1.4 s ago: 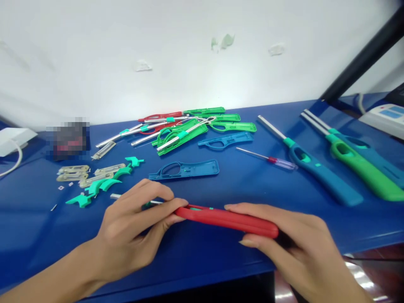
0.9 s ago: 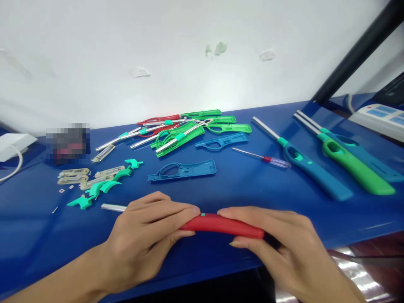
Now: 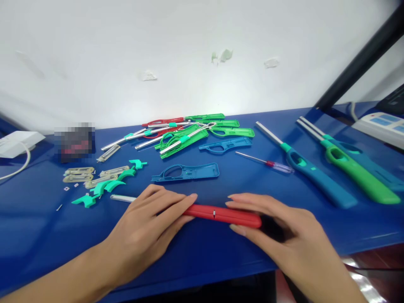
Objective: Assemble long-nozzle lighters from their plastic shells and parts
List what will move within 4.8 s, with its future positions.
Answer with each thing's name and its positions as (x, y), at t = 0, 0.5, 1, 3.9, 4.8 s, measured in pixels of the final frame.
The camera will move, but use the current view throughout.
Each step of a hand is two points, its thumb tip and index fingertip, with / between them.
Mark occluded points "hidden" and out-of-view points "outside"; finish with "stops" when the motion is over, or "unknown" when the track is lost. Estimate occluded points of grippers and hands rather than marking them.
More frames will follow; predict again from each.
red long-nozzle lighter: (196, 210) (197, 214) (196, 228) (190, 223) (200, 226)
left hand: (186, 210)/(200, 202) (190, 216)/(200, 202) (190, 229)/(202, 222) (182, 226)/(184, 210) (177, 222)/(187, 216)
right hand: (236, 221)/(229, 202) (233, 231)/(225, 214) (225, 242)/(214, 226) unknown

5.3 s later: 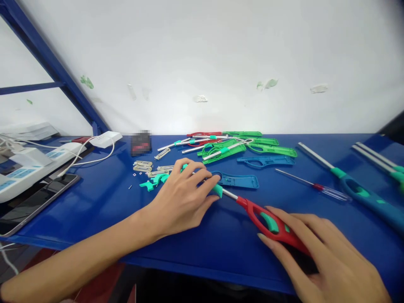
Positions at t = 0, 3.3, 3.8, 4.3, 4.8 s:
red long-nozzle lighter: (254, 212) hidden (245, 218) stops
left hand: (217, 193)/(222, 179) (221, 236)/(235, 246) (222, 225)/(251, 223) (237, 228)/(256, 223) (239, 234)/(256, 227)

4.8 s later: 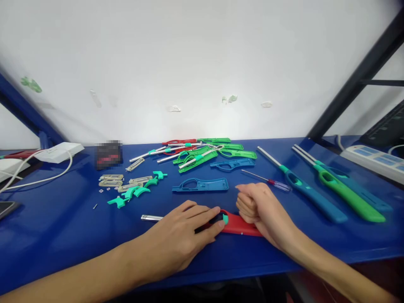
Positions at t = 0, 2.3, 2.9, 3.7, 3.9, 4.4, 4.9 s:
red long-nozzle lighter: (218, 222) (213, 214) (221, 214) (214, 218) (212, 217) (207, 217) (208, 214)
screwdriver with clear purple and red handle: (270, 182) (301, 177) (324, 192) (307, 191) (304, 191) stops
small silver screw: (95, 205) (101, 191) hidden hidden hidden hidden hidden
left hand: (211, 237)/(226, 226) (101, 192)/(101, 191) (235, 202)/(242, 210) (230, 211)/(253, 215) (231, 211)/(253, 215) (234, 209)/(248, 209) (236, 211)/(252, 212)
right hand: (235, 182)/(264, 205) (300, 181)/(295, 181) (305, 187)/(291, 198) (293, 187)/(286, 208) (291, 187)/(286, 209) (291, 188)/(284, 207) (291, 188)/(281, 205)

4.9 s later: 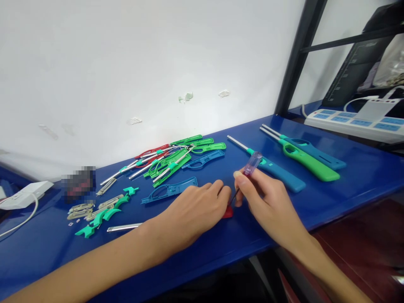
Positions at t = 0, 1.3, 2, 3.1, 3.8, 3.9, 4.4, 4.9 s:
screwdriver with clear purple and red handle: (245, 175) (253, 177) (254, 183) (254, 187) (248, 187) (245, 187) (254, 185) (252, 187)
left hand: (205, 208)/(221, 204) (222, 209)/(230, 210) (222, 210)/(230, 211) (228, 208)/(232, 213) (227, 205)/(234, 211) (226, 205)/(233, 213) (223, 212)/(231, 212) (224, 208)/(232, 213)
right hand: (235, 174)/(237, 191) (242, 176)/(240, 187) (241, 183)/(238, 193) (240, 188)/(240, 200) (231, 188)/(234, 195) (230, 188)/(234, 195) (237, 187)/(238, 192) (235, 187)/(237, 194)

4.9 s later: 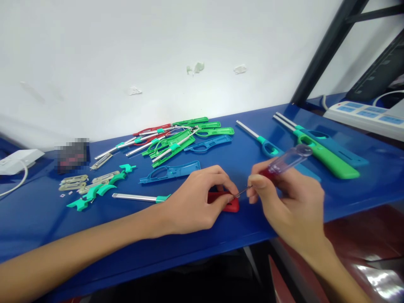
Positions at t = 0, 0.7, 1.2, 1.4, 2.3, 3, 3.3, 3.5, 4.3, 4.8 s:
screwdriver with clear purple and red handle: (268, 175) (267, 177) (268, 179) (267, 179) (258, 172) (251, 174) (245, 172) (249, 170) (237, 175) (237, 172)
left hand: (228, 195)/(237, 201) (226, 198)/(234, 201) (225, 198)/(234, 201) (225, 199)/(235, 202) (236, 195)/(237, 203) (234, 191)/(236, 202) (232, 193)/(239, 201) (237, 196)/(238, 202) stops
right hand: (248, 174)/(248, 182) (248, 175)/(250, 187) (248, 176)/(250, 191) (245, 176)/(249, 190) (261, 168)/(247, 158) (257, 158)/(246, 130) (237, 157)/(244, 158) (233, 158)/(257, 156) (251, 156)/(231, 144) (251, 156)/(230, 141)

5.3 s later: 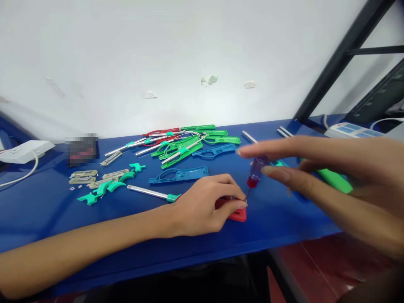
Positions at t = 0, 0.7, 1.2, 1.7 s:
right hand: (269, 170)/(249, 158) (263, 175)/(256, 175) (261, 171)/(243, 170) (271, 170)/(255, 166)

